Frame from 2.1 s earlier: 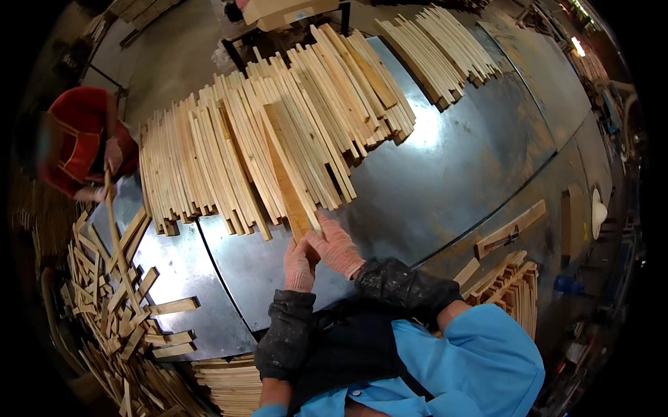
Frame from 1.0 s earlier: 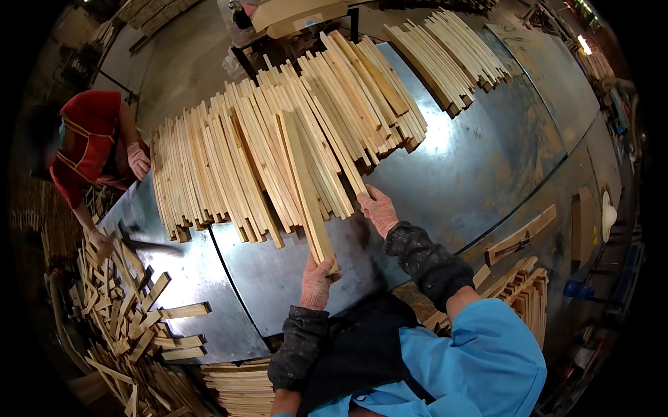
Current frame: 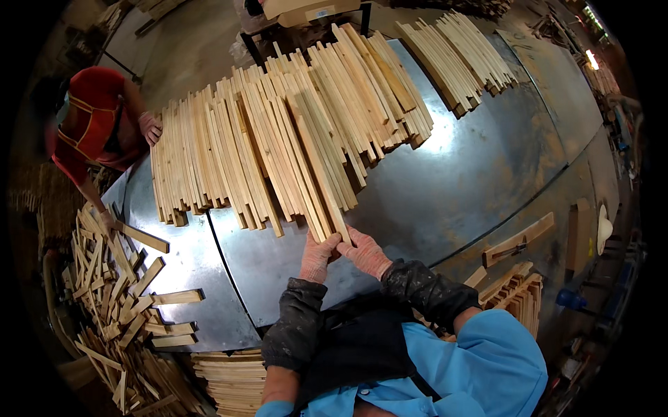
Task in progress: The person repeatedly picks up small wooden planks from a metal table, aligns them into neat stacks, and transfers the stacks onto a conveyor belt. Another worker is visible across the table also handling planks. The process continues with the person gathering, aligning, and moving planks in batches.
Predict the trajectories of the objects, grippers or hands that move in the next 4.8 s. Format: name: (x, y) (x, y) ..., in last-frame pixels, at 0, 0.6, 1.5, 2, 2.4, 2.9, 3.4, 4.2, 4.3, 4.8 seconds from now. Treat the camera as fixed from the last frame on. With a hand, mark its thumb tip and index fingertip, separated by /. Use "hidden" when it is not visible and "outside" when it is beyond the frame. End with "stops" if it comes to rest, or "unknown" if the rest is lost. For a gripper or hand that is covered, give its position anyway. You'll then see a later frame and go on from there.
bundle of wooden planks: (305, 172) (284, 182) (226, 219) (228, 261) (232, 258) (236, 261) (236, 261) (236, 261) (236, 261) (248, 255)
small bundle of pale planks: hidden hidden hidden hidden (310, 147) (310, 148) (313, 152) (232, 210) (213, 238) (225, 270)
left hand: (336, 236)/(326, 222) (317, 250)/(313, 240) (284, 286)/(274, 276) (285, 300)/(273, 294) (291, 297)/(279, 292) (277, 307)/(264, 307) (318, 229)/(323, 228) (303, 252)/(281, 242) (278, 272)/(258, 264) (275, 295)/(256, 287)
right hand: (340, 244)/(341, 225) (356, 183)/(365, 164) (339, 203)/(342, 202) (332, 206)/(334, 208) (331, 206)/(332, 205) (325, 206)/(329, 200) (326, 217)/(327, 207) (312, 291)/(313, 257) (302, 308)/(293, 276) (277, 274)/(280, 252)

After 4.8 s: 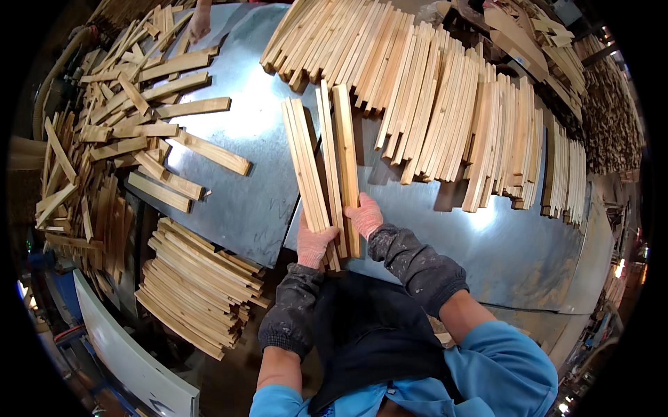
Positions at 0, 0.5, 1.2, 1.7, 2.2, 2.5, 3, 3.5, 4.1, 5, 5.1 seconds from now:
bundle of wooden planks: (339, 172) (296, 182) (271, 174) (269, 170) stops
small bundle of pale planks: (306, 167) (286, 182) hidden hidden hidden hidden hidden hidden hidden hidden hidden
few pale wooden planks: hidden hidden hidden hidden hidden hidden hidden hidden (428, 112) (429, 145) (429, 147)
left hand: (336, 230)/(317, 207) (324, 237)/(306, 216) (308, 245)/(282, 223) (282, 218)/(279, 220) (306, 291)/(304, 293) (327, 278)/(326, 282) (365, 262)/(361, 268) (394, 185)/(390, 184) (397, 174)/(398, 176) (414, 230)/(413, 223) (414, 235)/(412, 227)
right hand: (347, 211)/(361, 194) (321, 227)/(333, 200) (306, 228)/(319, 206) (303, 216)/(310, 207) (340, 266)/(339, 260) (351, 259)/(348, 264) (390, 231)/(386, 237) (423, 174)/(421, 176) (435, 185)/(433, 186) (426, 208)/(418, 203) (426, 210)/(417, 206)

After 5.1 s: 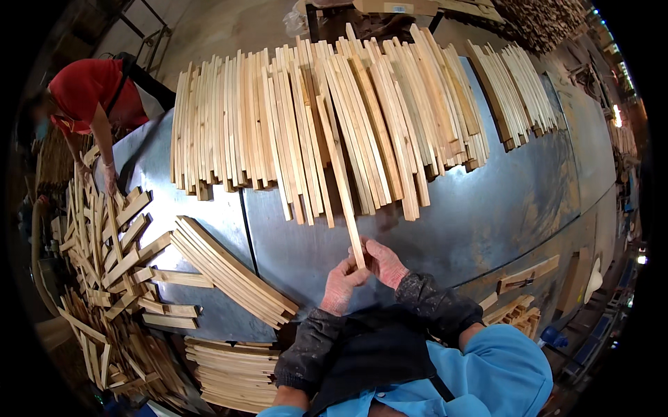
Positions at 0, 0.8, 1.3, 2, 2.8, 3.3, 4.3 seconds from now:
few pale wooden planks: (340, 181) (367, 191) (344, 170) (366, 187) (349, 178) (290, 216) (237, 250)
single wooden plank: (274, 151) (274, 151) (264, 160) (359, 185) hidden hidden hidden
single wooden plank: hidden (297, 151) (297, 151) (297, 151) (306, 189) (281, 228) hidden
left hand: (366, 271)/(364, 261) (292, 226)/(296, 223) (288, 231)/(291, 227) (326, 249)/(328, 250) (328, 265)/(331, 263) (346, 315)/(344, 302) (271, 315)/(263, 307)
right hand: (366, 244)/(358, 242) (362, 260)/(364, 252) (340, 256)/(346, 250) (357, 255)/(361, 247) (345, 254)/(349, 240) (321, 291)/(320, 265) (265, 294)/(270, 271)

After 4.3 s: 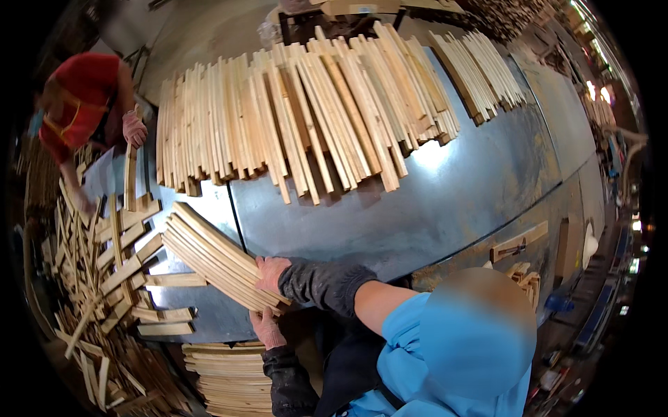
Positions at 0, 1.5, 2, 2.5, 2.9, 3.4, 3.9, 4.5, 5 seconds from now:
single wooden plank: hidden (353, 118) (353, 118) (348, 126) (351, 125) (351, 125) (359, 120) (365, 122) (371, 121)
left hand: (268, 308)/(259, 301) (344, 178)/(361, 182) (368, 182)/(372, 182) (369, 189)/(368, 186) (372, 188)/(370, 186) (374, 187)/(371, 186) (379, 175)/(380, 180) (385, 205)/(380, 205) (390, 209)/(384, 208)
right hand: (259, 285)/(262, 262) (376, 177)/(383, 148) (374, 175)/(376, 149) (376, 173)/(378, 164) (378, 172)/(379, 161) (386, 168)/(386, 162) (390, 162)/(390, 152) (408, 112)/(423, 97) (401, 127)/(412, 108)

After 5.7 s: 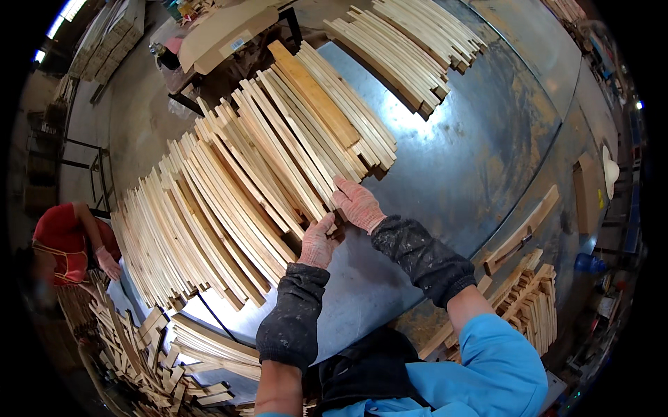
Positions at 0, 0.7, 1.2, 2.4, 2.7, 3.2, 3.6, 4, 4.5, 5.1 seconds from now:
bundle of wooden planks: (217, 349) (217, 349) (217, 349) (217, 349) (217, 349) (226, 369) (221, 342) (230, 334) (237, 352) (222, 412)
bundle of planks with one darker plank: (297, 146) (299, 144) (301, 150) (296, 182) (240, 262) (215, 382) (212, 360) hidden hidden hidden
left hand: (329, 214)/(334, 214) (338, 212)/(337, 217) (331, 212)/(319, 212) (335, 232)/(297, 209) (306, 306)/(267, 286) (272, 385)/(251, 381) (251, 365)/(244, 360) (242, 359)/(245, 357) (249, 382)/(245, 368) outside
right hand: (336, 193)/(337, 179) (338, 145)/(342, 127) (349, 196)/(351, 178) (325, 209)/(333, 194) (292, 284)/(295, 258) (254, 381)/(246, 357) (241, 359)/(242, 342) (236, 337)/(240, 323) (251, 356)/(251, 347) outside/(218, 409)

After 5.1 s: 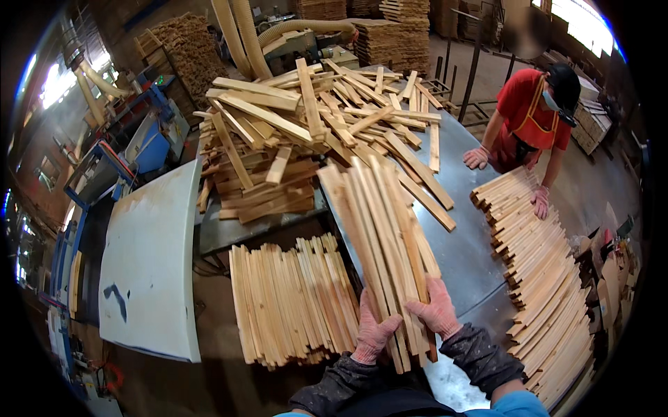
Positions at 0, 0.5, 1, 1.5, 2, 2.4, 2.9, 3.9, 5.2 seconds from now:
bundle of wooden planks: (380, 255) (251, 86) (258, 96) (258, 96) hidden hidden hidden hidden hidden
left hand: (400, 315)/(375, 285) (308, 135)/(320, 138) (344, 315)/(346, 318) (375, 341)/(373, 344) (379, 349)/(378, 351) (415, 348)/(409, 347) (466, 355)/(459, 353) (513, 324)/(512, 305) (505, 353)/(499, 356)
right hand: (406, 304)/(423, 277) (268, 115)/(282, 109) (373, 342)/(366, 335) (427, 370)/(423, 365) (420, 375)/(420, 368) (434, 392)/(432, 387) (515, 394)/(518, 396) (525, 365)/(526, 367) (485, 388)/(484, 387)

